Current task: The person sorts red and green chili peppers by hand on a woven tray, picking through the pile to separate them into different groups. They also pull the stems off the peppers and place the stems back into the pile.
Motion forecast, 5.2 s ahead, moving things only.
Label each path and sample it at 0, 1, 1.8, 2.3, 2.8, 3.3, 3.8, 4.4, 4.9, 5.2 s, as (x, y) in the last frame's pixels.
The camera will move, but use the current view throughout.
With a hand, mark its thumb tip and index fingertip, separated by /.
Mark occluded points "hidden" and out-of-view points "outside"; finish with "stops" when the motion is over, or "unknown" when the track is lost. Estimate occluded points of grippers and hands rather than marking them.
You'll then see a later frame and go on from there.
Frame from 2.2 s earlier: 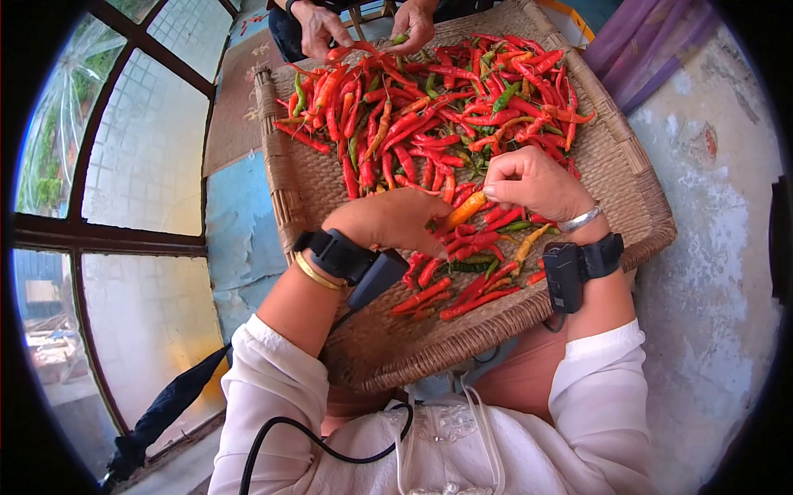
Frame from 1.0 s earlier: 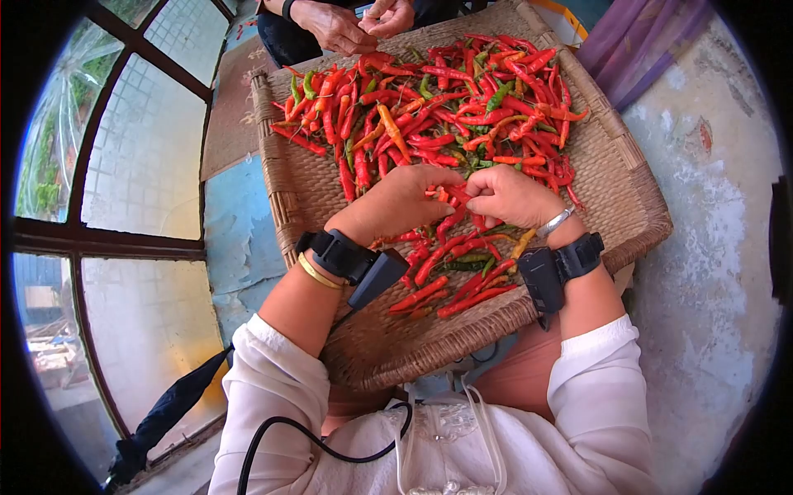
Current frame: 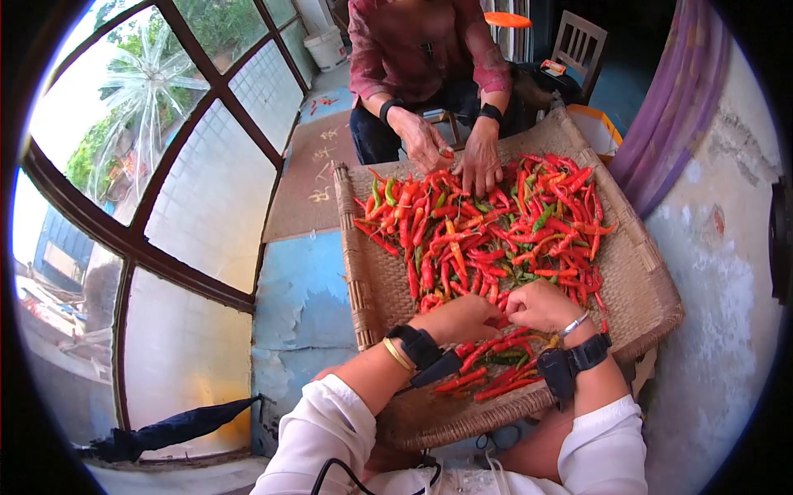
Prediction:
orange-red chili pepper: hidden hidden hidden hidden hidden hidden hidden hidden (527, 285) (485, 267)
left hand: (496, 335)/(501, 321) (484, 310)/(486, 295) (471, 328)/(479, 303) (487, 304)/(489, 278) (502, 298)/(499, 303) (498, 285)/(496, 292) (435, 225)/(427, 213) (454, 237)/(452, 233) (503, 306)/(503, 297) (504, 287)/(503, 295)
right hand: (513, 318)/(513, 314) (502, 312)/(501, 307) (547, 275)/(556, 255) (526, 277)/(529, 274) (522, 279)/(516, 270) (514, 277)/(515, 271) (532, 263)/(531, 259) (535, 293)/(546, 288) (540, 297)/(544, 294) (506, 278)/(505, 283)

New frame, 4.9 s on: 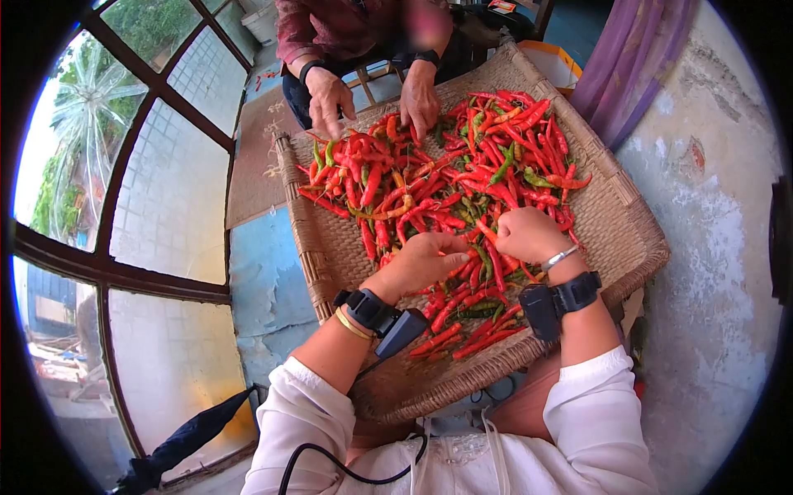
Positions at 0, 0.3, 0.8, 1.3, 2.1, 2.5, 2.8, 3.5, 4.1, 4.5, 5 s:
orange-red chili pepper: (487, 231) (435, 217) (340, 197) hidden hidden hidden hidden hidden hidden hidden hidden
red chili pepper: hidden hidden (449, 230) (355, 179) hidden hidden hidden hidden hidden hidden hidden
orange-red chili pepper: hidden hidden hidden hidden (457, 223) (363, 169) hidden hidden hidden hidden hidden
plump red chili pepper: hidden hidden hidden hidden hidden hidden (504, 197) (443, 211) (367, 165) (367, 165) hidden
red chili pepper: hidden hidden hidden hidden hidden hidden hidden hidden hidden (458, 243) (379, 177)
left hand: (464, 257)/(464, 247) (461, 237)/(462, 244) (447, 229)/(446, 220) (375, 184)/(377, 176) (462, 243)/(460, 256) (374, 181)/(382, 189) (371, 195)/(363, 190) (433, 242)/(423, 229) (427, 224)/(423, 211) (447, 256)/(445, 240) (381, 189)/(396, 195)
right hand: (506, 242)/(510, 238) (462, 226)/(463, 232) (472, 240)/(470, 236) (518, 246)/(527, 238) (472, 221)/(483, 234) (494, 218)/(504, 213) (509, 212)/(520, 204) (496, 194)/(493, 212) (480, 216)/(480, 214) (463, 240)/(456, 237) (511, 232)/(519, 216)

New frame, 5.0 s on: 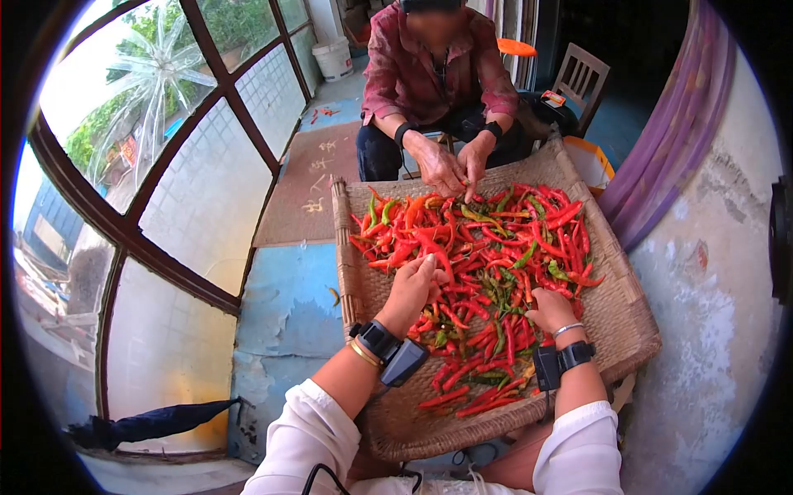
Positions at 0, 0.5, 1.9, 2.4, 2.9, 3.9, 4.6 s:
red chili pepper: (430, 246) (438, 263) (438, 263) (438, 263) hidden hidden hidden
red chili pepper: hidden hidden hidden (483, 325) (473, 288) hidden hidden
left hand: (434, 258)/(444, 265) (475, 302)/(475, 280) (470, 358)/(479, 338) (455, 365)/(454, 352) (477, 311)/(474, 321) (462, 355)/(469, 344) (487, 337)/(492, 335)
right hand: (529, 314)/(538, 301) (528, 308)/(532, 308) (502, 353)/(512, 343) (485, 343)/(496, 339) (490, 314)/(495, 320) (487, 333)/(487, 335) (492, 300)/(491, 304)

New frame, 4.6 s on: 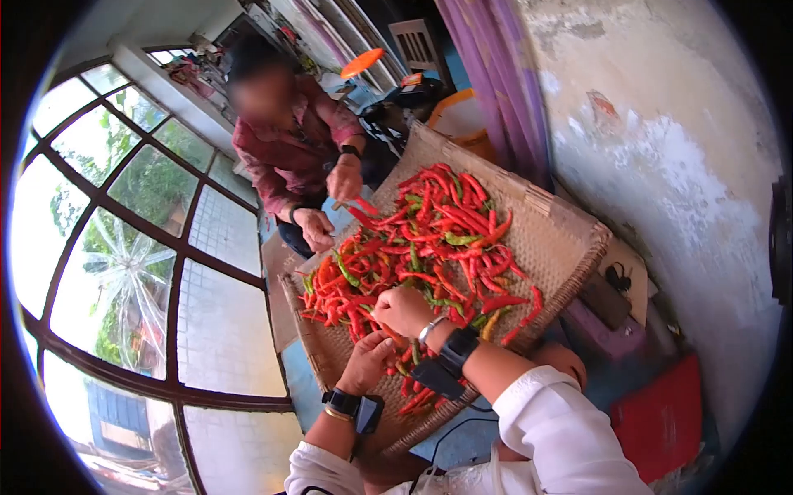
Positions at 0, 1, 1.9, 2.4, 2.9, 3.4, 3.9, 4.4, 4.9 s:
left hand: (389, 340)/(398, 335) (400, 353)/(400, 344) (396, 343)/(406, 343) (328, 310)/(341, 308) (398, 333)/(406, 329) (397, 334)/(404, 328) (407, 340)/(412, 331) (385, 326)/(393, 327) (339, 302)/(347, 301)
right hand: (375, 311)/(382, 313) (426, 344)/(426, 341) (372, 316)/(376, 322) (442, 297)/(443, 297) (447, 307)/(449, 305) (427, 308)/(429, 306) (397, 326)/(394, 329) (397, 325)/(393, 324) (394, 293)/(396, 298)

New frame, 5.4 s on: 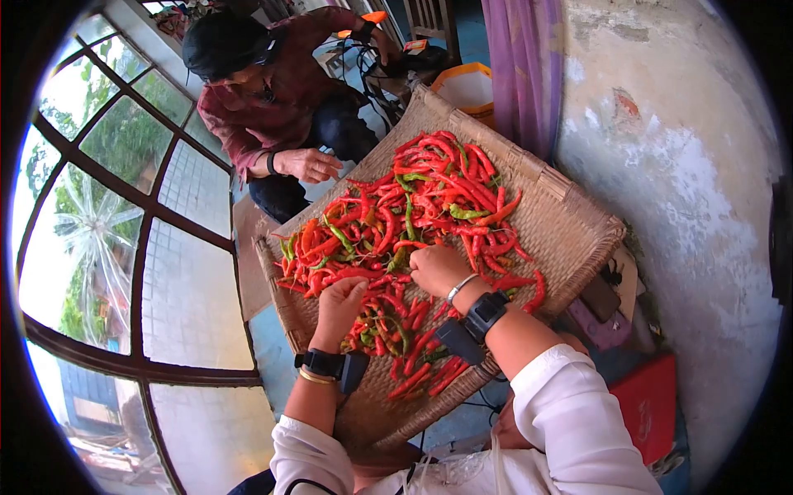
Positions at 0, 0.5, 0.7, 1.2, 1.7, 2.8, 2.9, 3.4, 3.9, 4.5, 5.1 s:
plump red chili pepper: hidden hidden hidden hidden (443, 229) (325, 250) (317, 253) hidden hidden hidden hidden
short orange chili pepper: hidden hidden hidden hidden hidden hidden (413, 273) (385, 285) (317, 259) hidden hidden
left hand: (364, 285)/(366, 283) (356, 296)/(363, 291) (365, 299)/(371, 296) (374, 304)/(377, 301) (380, 306)/(382, 299) (341, 279)/(332, 267) (335, 275)/(318, 258) (382, 313)/(380, 314) (326, 277)/(323, 272) (349, 295)/(342, 277) (377, 309)/(374, 291)
right hand: (416, 269)/(418, 267) (455, 232)/(461, 224) (460, 225)/(465, 211) (476, 236)/(479, 224) (455, 234)/(461, 233) (423, 245)/(429, 259) (413, 250)/(420, 265) (401, 247)/(399, 257) (459, 299)/(455, 298) (395, 241)/(393, 215) (437, 208)/(440, 189)

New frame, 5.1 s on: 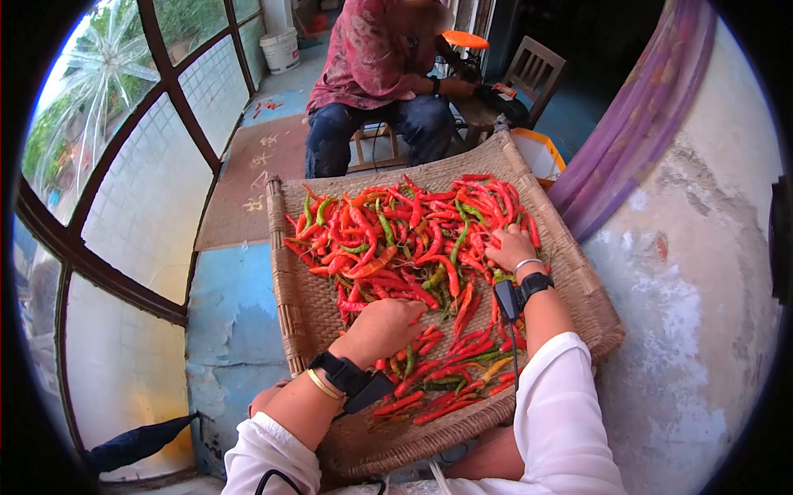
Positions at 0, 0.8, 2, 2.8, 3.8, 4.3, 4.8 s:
left hand: (421, 327)/(421, 306) (420, 339)/(426, 319) (390, 274)/(382, 258) (381, 266)/(377, 248) (399, 362)/(412, 339) (406, 343)/(406, 335) (438, 354)/(443, 333)
right hand: (489, 252)/(495, 235) (454, 322)/(465, 307) (457, 301)/(453, 313) (469, 288)/(459, 290) (448, 352)/(451, 341) (452, 341)/(453, 338) (438, 343)/(433, 344)

